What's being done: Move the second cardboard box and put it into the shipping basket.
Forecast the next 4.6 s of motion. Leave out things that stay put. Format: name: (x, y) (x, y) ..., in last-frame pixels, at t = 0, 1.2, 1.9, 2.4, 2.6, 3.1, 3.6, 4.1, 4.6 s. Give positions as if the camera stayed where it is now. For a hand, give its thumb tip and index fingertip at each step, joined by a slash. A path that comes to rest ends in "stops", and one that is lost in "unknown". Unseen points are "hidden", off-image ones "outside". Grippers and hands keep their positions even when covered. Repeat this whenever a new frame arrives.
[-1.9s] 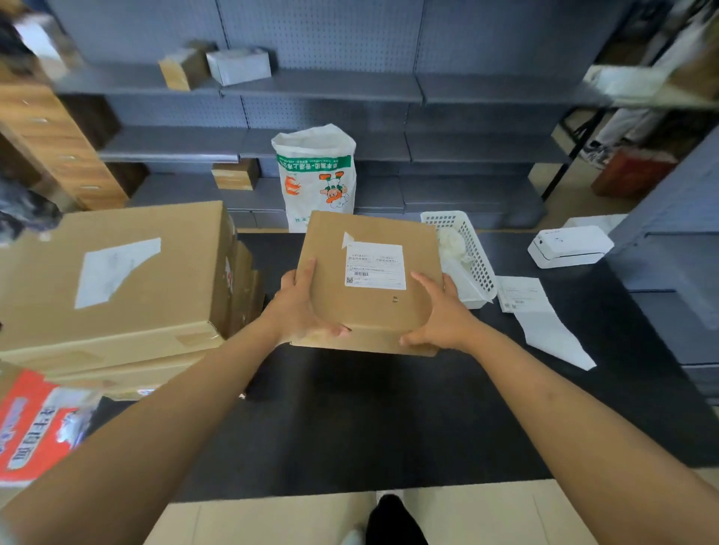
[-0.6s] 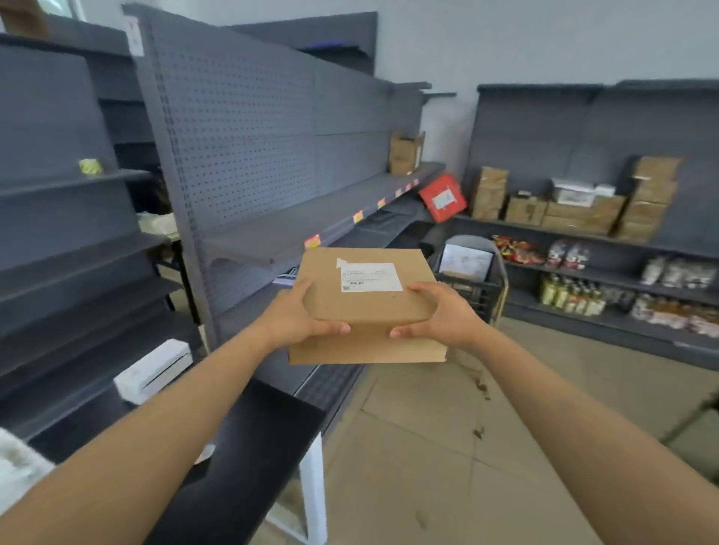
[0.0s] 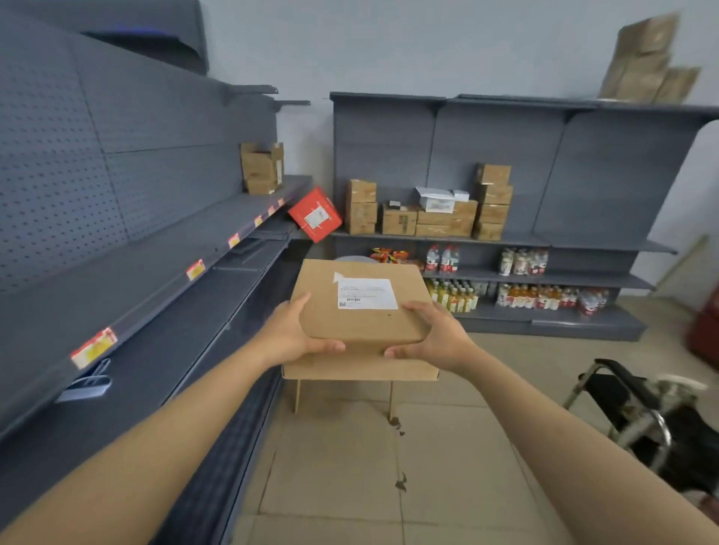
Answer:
cardboard box with a white label and torn scrap: (361, 318) (356, 250) (355, 292) (353, 307) (354, 307) (354, 309) (354, 296) stops
left hand: (347, 345)/(308, 289) (350, 247)/(335, 237) (349, 286)/(336, 276) (346, 304)/(334, 291) (346, 306)/(335, 291) (342, 308)/(336, 294) (345, 288)/(342, 279) (349, 226)/(347, 220) (329, 194)/(324, 189)
right hand: (383, 352)/(403, 301) (364, 251)/(373, 241) (363, 287)/(368, 279) (359, 304)/(366, 293) (361, 307)/(366, 294) (371, 307)/(367, 294) (372, 285)/(368, 281) (368, 224)/(367, 221) (348, 195)/(348, 191)

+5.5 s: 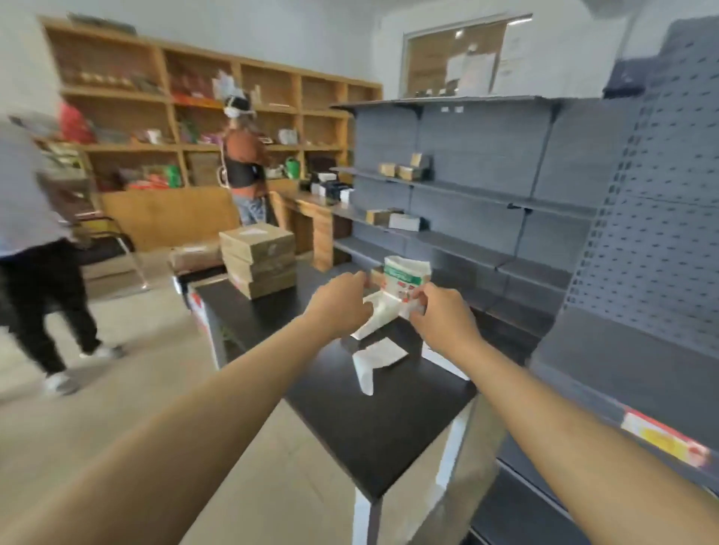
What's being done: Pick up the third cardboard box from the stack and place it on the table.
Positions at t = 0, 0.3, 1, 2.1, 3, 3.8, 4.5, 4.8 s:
flat brown cardboard box: (257, 243) (257, 243) (257, 243) (257, 243) (256, 243) (285, 228) (297, 279) (298, 297)
torn old shipping label: (254, 233) (254, 233) (254, 233) (254, 233) (253, 233) (282, 218) (293, 269) (294, 286)
left hand: (369, 300)/(368, 283) (217, 293)/(213, 280) (116, 256)/(114, 248) (239, 211)/(245, 209) (227, 243)/(236, 227) (253, 231)/(264, 210) (267, 277)/(275, 259) (268, 294)/(278, 276)
right hand: (413, 308)/(414, 297) (252, 287)/(250, 276) (152, 250)/(152, 248) (249, 214)/(254, 214) (239, 247)/(261, 238) (264, 238)/(285, 226) (280, 288)/(303, 280) (282, 305)/(304, 298)

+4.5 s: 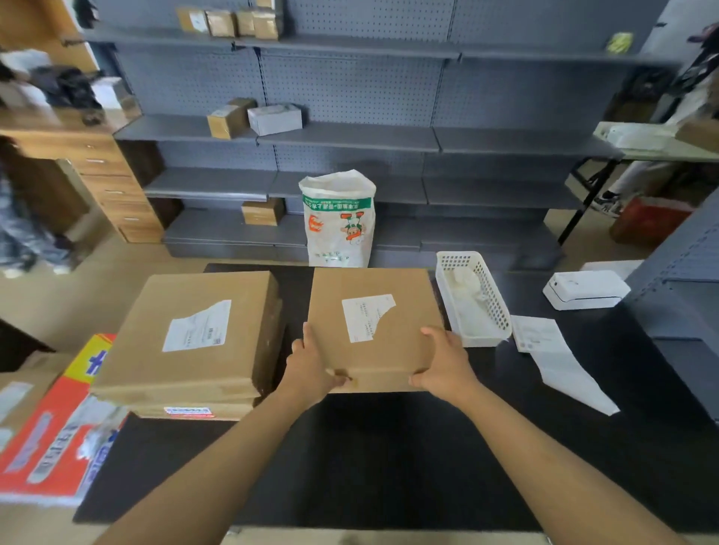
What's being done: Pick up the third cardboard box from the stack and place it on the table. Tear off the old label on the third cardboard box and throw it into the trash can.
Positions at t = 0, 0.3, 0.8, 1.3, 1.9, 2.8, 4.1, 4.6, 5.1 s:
flat brown cardboard box: (374, 327) (371, 346) (373, 349) (373, 341) stops
torn old shipping label: (365, 316) (363, 338) (366, 347) stops
left hand: (350, 376)/(304, 320) (350, 394)/(311, 342) (351, 412)/(318, 348) (353, 407)/(325, 329) (364, 398)/(333, 328) stops
right hand: (409, 377)/(423, 328) (401, 394)/(415, 351) (419, 386)/(416, 357) (388, 326)/(390, 327) (391, 324)/(391, 327) (396, 330)/(389, 328) (384, 323)/(382, 325) (385, 345)/(378, 332) (382, 323)/(380, 315)

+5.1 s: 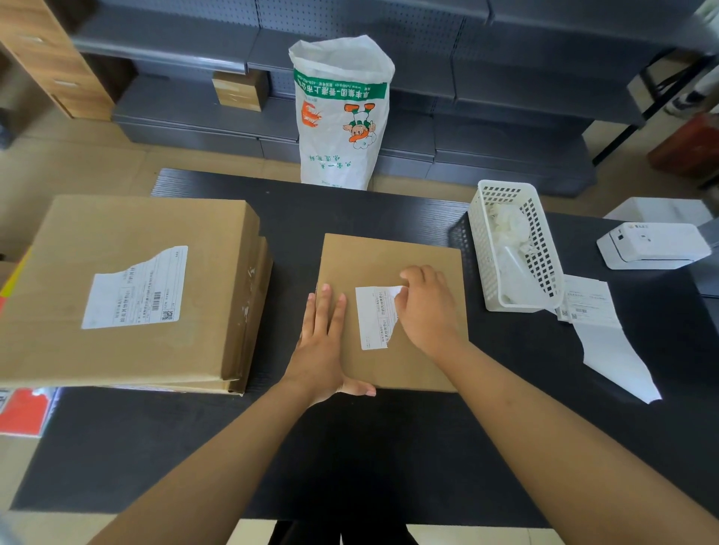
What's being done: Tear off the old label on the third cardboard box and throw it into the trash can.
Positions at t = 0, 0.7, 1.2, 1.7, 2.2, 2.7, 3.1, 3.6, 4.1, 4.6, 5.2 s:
torn old shipping label: (376, 316) (372, 316) (369, 319) (365, 324) (372, 341) (410, 271) (429, 295) (460, 298) (494, 273) (526, 250) (526, 250)
left hand: (377, 391)/(337, 291) (380, 389)/(335, 291) (379, 389)/(335, 291) (379, 389)/(337, 290) (378, 390)/(338, 290) (379, 389)/(337, 290) (378, 391)/(337, 291) (383, 382)/(340, 287) (437, 331)/(403, 274) (559, 306)/(544, 256) (635, 313)/(618, 278)
right hand: (405, 287)/(402, 273) (395, 314)/(385, 298) (390, 321)/(381, 307) (389, 328)/(386, 328) (401, 350)/(405, 358) (428, 276)/(416, 268) (426, 297)/(425, 299) (460, 300)/(460, 307) (529, 257)/(528, 242) (635, 300)/(614, 299) (684, 328)/(663, 321)

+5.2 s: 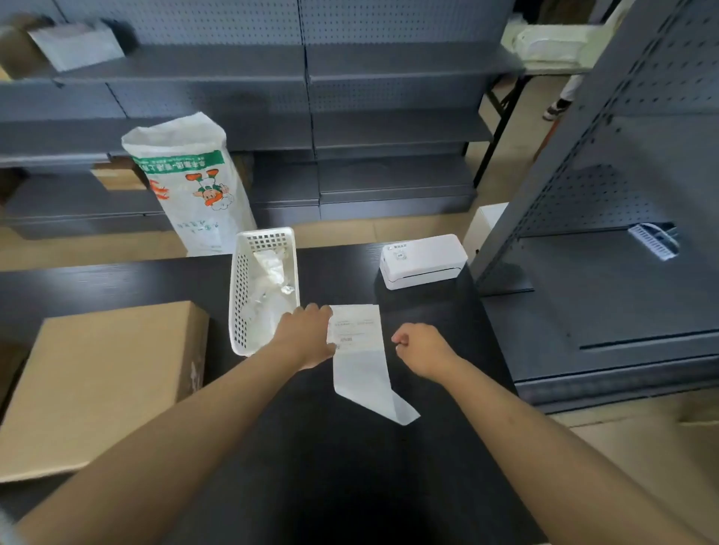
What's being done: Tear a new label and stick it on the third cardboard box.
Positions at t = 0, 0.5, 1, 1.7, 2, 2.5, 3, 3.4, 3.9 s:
left hand: (337, 340)/(330, 308) (348, 331)/(341, 305) (361, 341)/(357, 314) (378, 342)/(374, 323) (378, 340)/(371, 331) (371, 334)/(365, 338) (373, 335)/(368, 339) (363, 331)/(358, 333) (341, 300)/(338, 307)
right hand: (403, 343)/(394, 339) (383, 330)/(382, 318) (381, 337)/(390, 324) (378, 354)/(378, 348) (377, 354)/(373, 343) (385, 356)/(378, 344) (388, 357)/(379, 347) (392, 367)/(383, 355) (393, 375)/(384, 369)

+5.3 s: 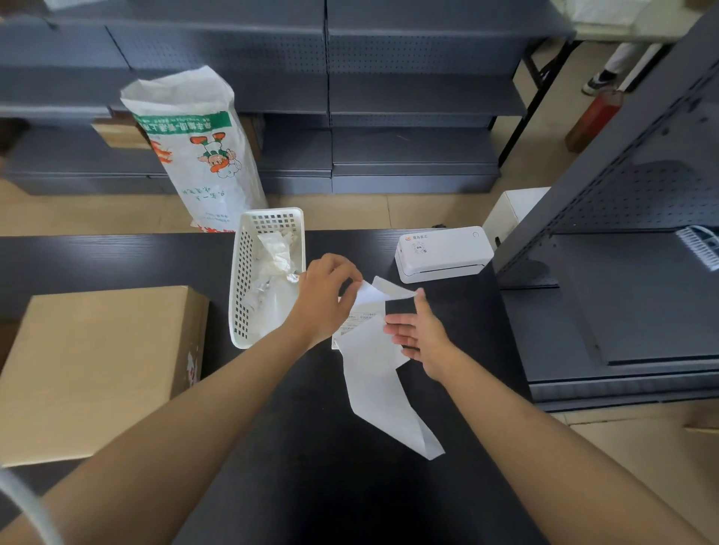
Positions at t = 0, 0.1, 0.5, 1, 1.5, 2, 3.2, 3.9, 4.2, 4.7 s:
new white shipping label: (362, 311) (362, 309) (354, 313) (312, 343) (222, 344) (59, 356) (85, 367) (84, 367) (87, 367) (80, 370)
left hand: (354, 281)/(357, 281) (354, 288)/(356, 286) (330, 306)/(334, 305) (275, 324)/(276, 326) (180, 340)/(186, 336) (4, 351)/(14, 359) (53, 368)/(67, 342) (62, 397)/(61, 334) (60, 392)/(64, 335) (35, 407)/(1, 339)
right hand: (417, 290)/(382, 321) (420, 280)/(377, 312) (372, 314)/(369, 312) (335, 331)/(329, 330) (242, 331)/(260, 327) (93, 351)/(86, 350) (114, 351)/(122, 324) (105, 376)/(116, 330) (117, 376)/(121, 334) (118, 372)/(169, 325)

